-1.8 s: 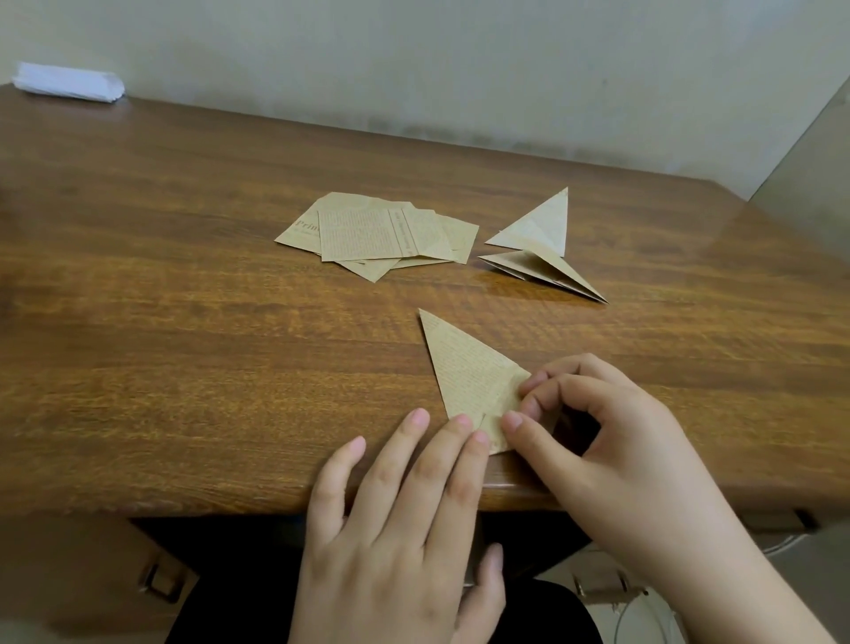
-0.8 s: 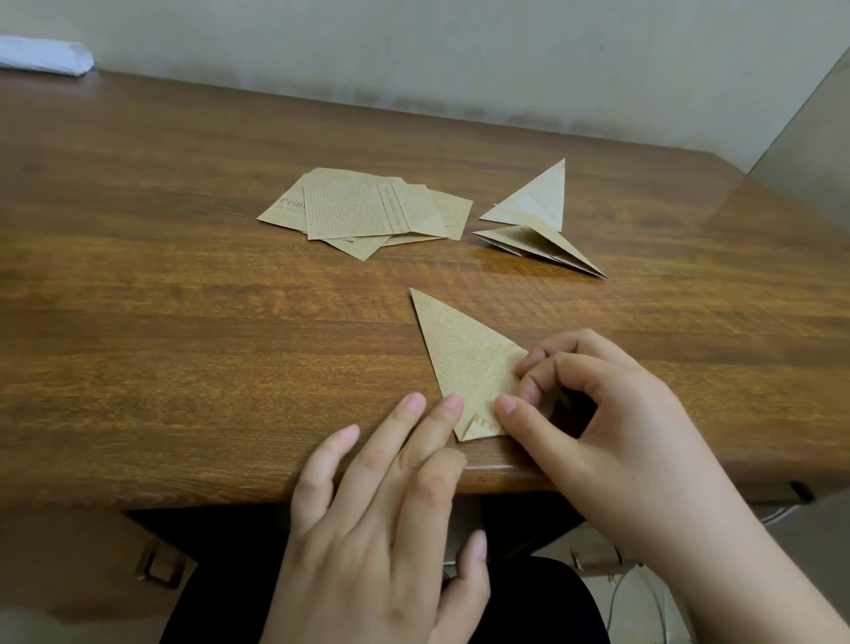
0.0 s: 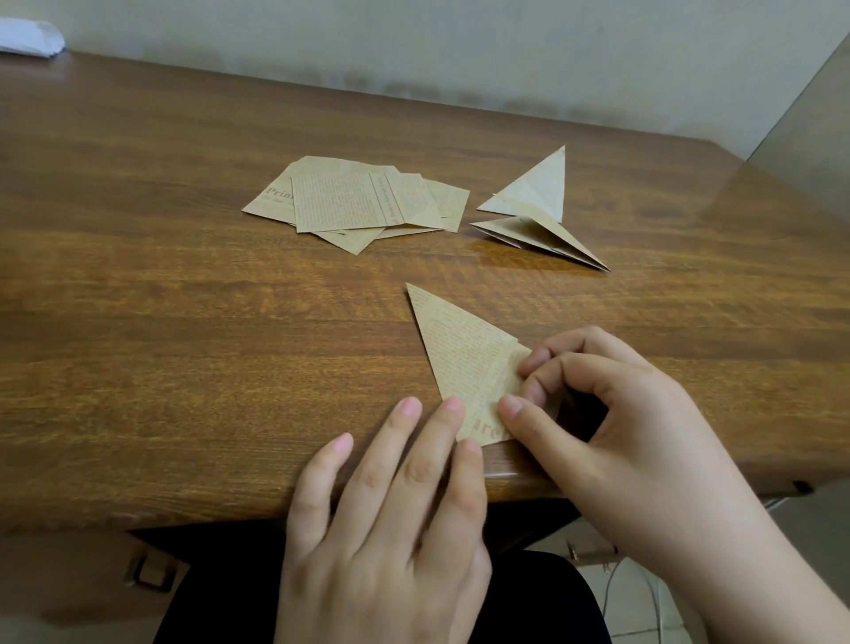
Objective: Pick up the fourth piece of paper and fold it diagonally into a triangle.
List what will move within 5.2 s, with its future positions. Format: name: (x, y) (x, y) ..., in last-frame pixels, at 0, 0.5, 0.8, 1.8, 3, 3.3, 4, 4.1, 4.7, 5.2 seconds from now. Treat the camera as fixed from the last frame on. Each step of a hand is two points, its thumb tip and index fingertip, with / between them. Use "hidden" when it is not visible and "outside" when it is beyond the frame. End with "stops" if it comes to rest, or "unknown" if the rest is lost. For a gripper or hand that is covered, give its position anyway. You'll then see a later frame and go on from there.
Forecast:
brown printed paper folded into a triangle: (471, 363) (470, 364) (470, 363) (471, 362) (470, 364) (471, 364) (473, 358) (474, 360) (485, 373) (488, 380)
left hand: (466, 498)/(470, 447) (467, 517)/(493, 484) (470, 518)/(488, 444) (460, 503)/(482, 438) (448, 500)/(471, 440) (458, 501)/(480, 433) (446, 498)/(479, 428) (445, 500)/(480, 430) (448, 503)/(481, 429) (434, 521)/(470, 473)
right hand: (498, 411)/(529, 429) (494, 412)/(525, 427) (495, 412)/(526, 429) (494, 405)/(527, 426) (496, 408)/(528, 428) (497, 408)/(526, 427) (476, 441)/(499, 405) (468, 436)/(508, 404) (535, 430)/(556, 393) (517, 529)/(475, 444)

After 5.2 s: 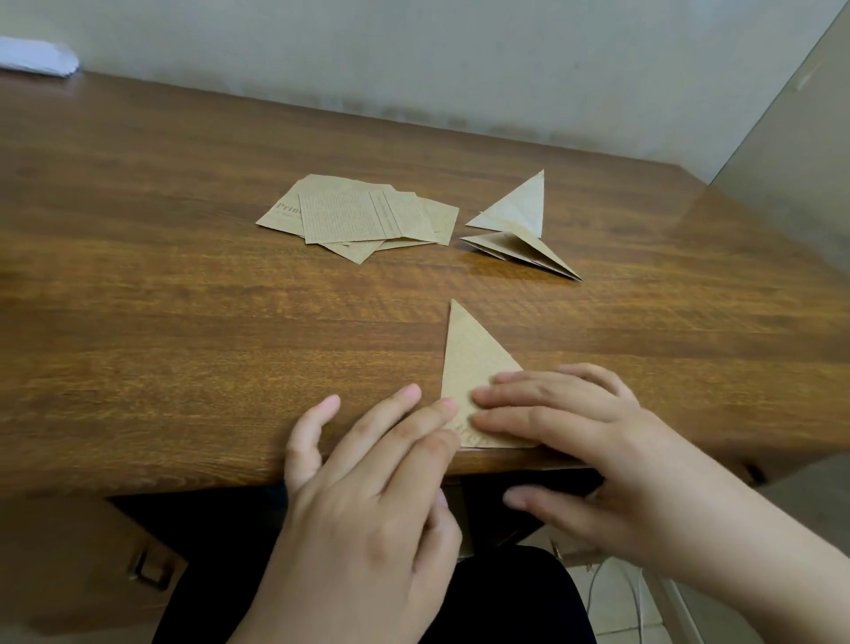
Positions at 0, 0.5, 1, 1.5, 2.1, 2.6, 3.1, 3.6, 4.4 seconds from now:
brown printed paper folded into a triangle: (475, 369) (483, 388) (485, 384) (488, 375) (488, 373) (490, 388) (486, 409) (453, 380) (418, 364)
left hand: (431, 487)/(461, 449) (429, 493)/(441, 430) (411, 480)/(432, 434) (406, 466)/(433, 446) (426, 487)/(445, 448) (423, 477)/(438, 448) (431, 451)/(426, 469) (419, 420)/(401, 455) (403, 420)/(416, 386)
right hand: (500, 492)/(465, 423) (453, 418)/(468, 419) (435, 419)/(452, 391) (451, 384)/(468, 377) (471, 432)/(455, 417) (562, 433)/(526, 399) (515, 467)/(514, 430) (422, 318)/(433, 340) (407, 310)/(418, 289)

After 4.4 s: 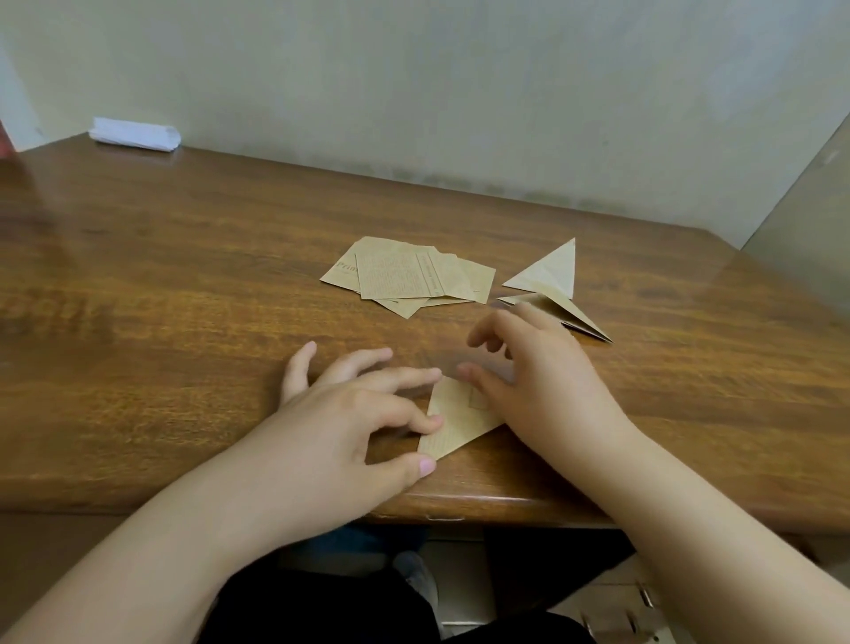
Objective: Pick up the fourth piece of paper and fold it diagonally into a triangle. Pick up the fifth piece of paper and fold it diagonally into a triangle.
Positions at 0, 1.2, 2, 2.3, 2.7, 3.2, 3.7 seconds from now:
brown printed paper folded into a triangle: (461, 414) (459, 414) (473, 413) (461, 414) (545, 310) (543, 293) (528, 274)
brown printed paper sheet with lines: (398, 272) (398, 272) (398, 272) (398, 272) (398, 272) (405, 278) (416, 271)
left hand: (450, 464)/(459, 434) (436, 461)/(467, 394) (440, 459)/(460, 406) (438, 461)/(456, 404) (456, 331)/(471, 279) (423, 297)/(408, 264) (404, 268)/(415, 273)
right hand: (451, 364)/(462, 345) (485, 428)/(487, 428) (547, 373)/(549, 379) (481, 402)/(510, 397) (586, 319)/(589, 304) (573, 302)/(555, 307) (509, 297)/(511, 266)

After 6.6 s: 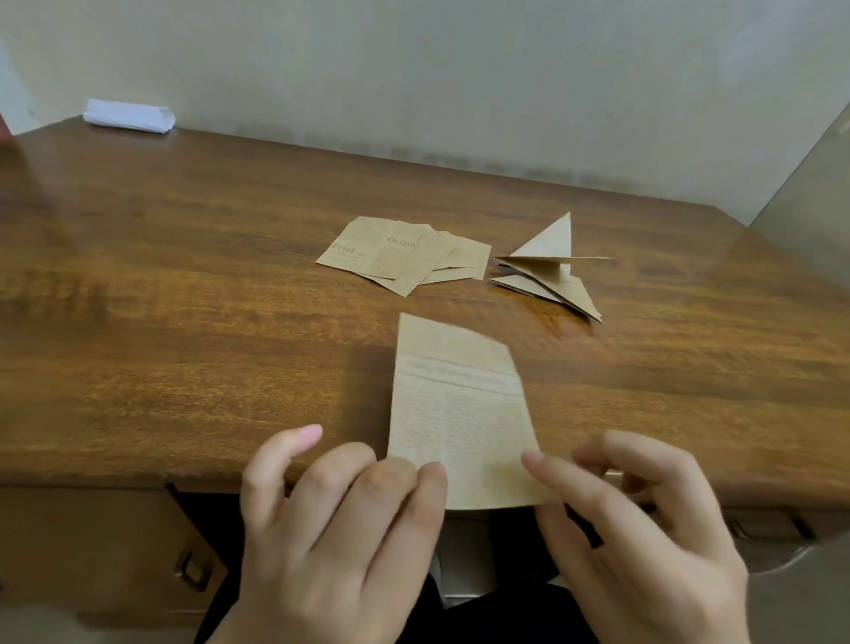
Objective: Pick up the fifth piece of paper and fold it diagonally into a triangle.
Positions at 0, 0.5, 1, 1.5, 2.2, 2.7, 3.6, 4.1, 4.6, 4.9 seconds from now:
brown printed paper sheet with lines: hidden (441, 427) (449, 413) (449, 420) (460, 441) (460, 522) (432, 393) (407, 247) stops

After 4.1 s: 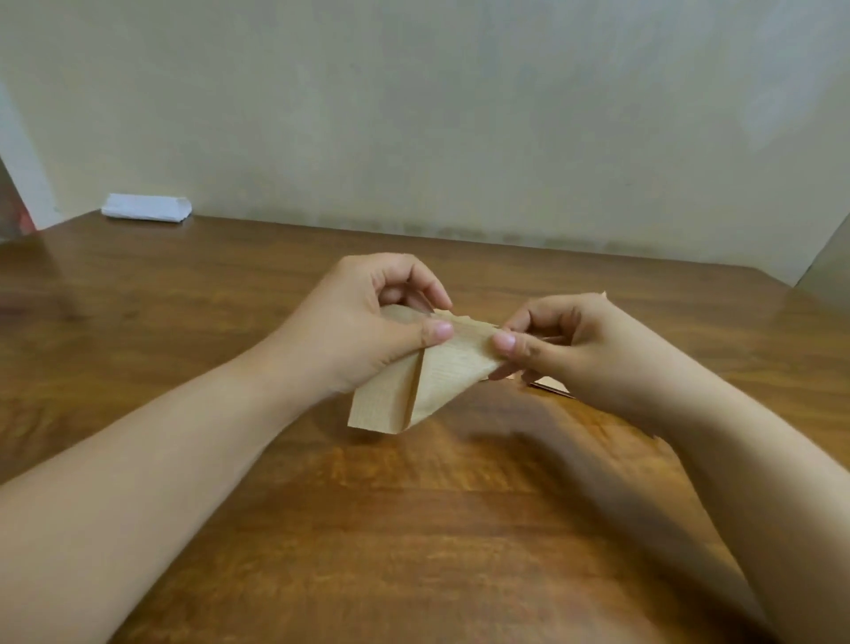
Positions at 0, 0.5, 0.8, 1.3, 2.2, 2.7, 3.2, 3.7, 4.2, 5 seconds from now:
brown printed paper sheet with lines: (425, 367) (425, 383) (430, 380) (432, 380) (437, 371) (436, 372) (435, 371) (434, 386) (432, 377) (429, 370)
left hand: (457, 333)/(452, 314) (457, 350)/(457, 317) (453, 355)/(454, 317) (448, 352)/(457, 326) (446, 342)/(457, 311) (447, 343)/(461, 313) (447, 345)/(461, 315) (451, 364)/(464, 324) (447, 347)/(462, 318) (445, 341)/(452, 314)
right hand: (489, 340)/(489, 361) (502, 353)/(505, 378) (501, 351)/(512, 351) (499, 344)/(512, 319) (519, 324)/(502, 331) (525, 320)/(509, 335) (534, 311)/(543, 335) (507, 331)/(502, 362) (528, 325)/(509, 339) (533, 313)/(506, 332)

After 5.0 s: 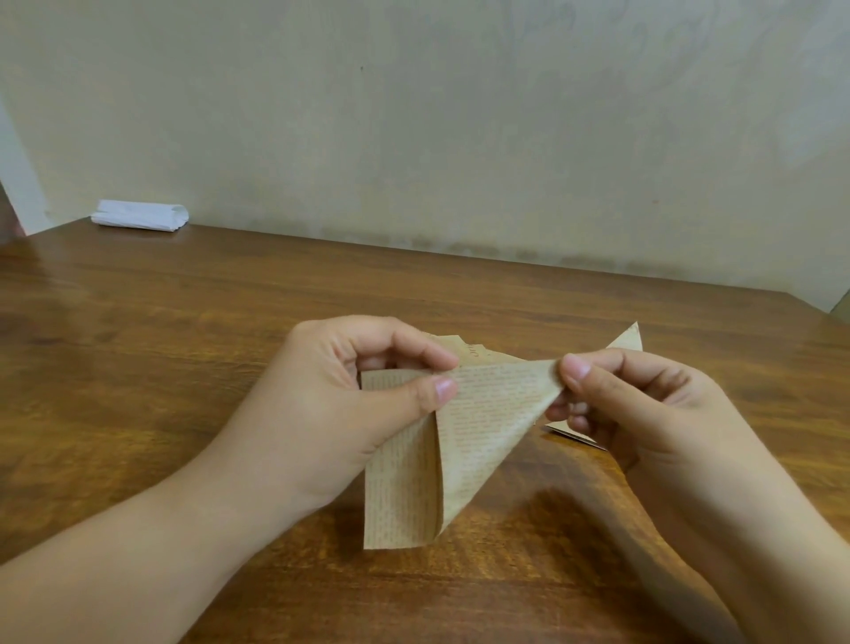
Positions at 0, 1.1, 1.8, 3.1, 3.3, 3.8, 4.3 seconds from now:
brown printed paper sheet with lines: (445, 437) (441, 435) (451, 470) (448, 464) (447, 464) (437, 462) (440, 569)
left hand: (466, 401)/(476, 366) (466, 402)/(479, 368) (485, 433)/(494, 391) (481, 428)/(487, 381) (482, 426)/(493, 379) (469, 426)/(479, 385) (499, 481)/(507, 441)
right hand: (587, 377)/(539, 385) (561, 366)/(557, 389) (539, 414)/(530, 433) (533, 403)/(532, 431) (537, 403)/(530, 435) (542, 413)/(545, 440) (486, 505)/(513, 540)

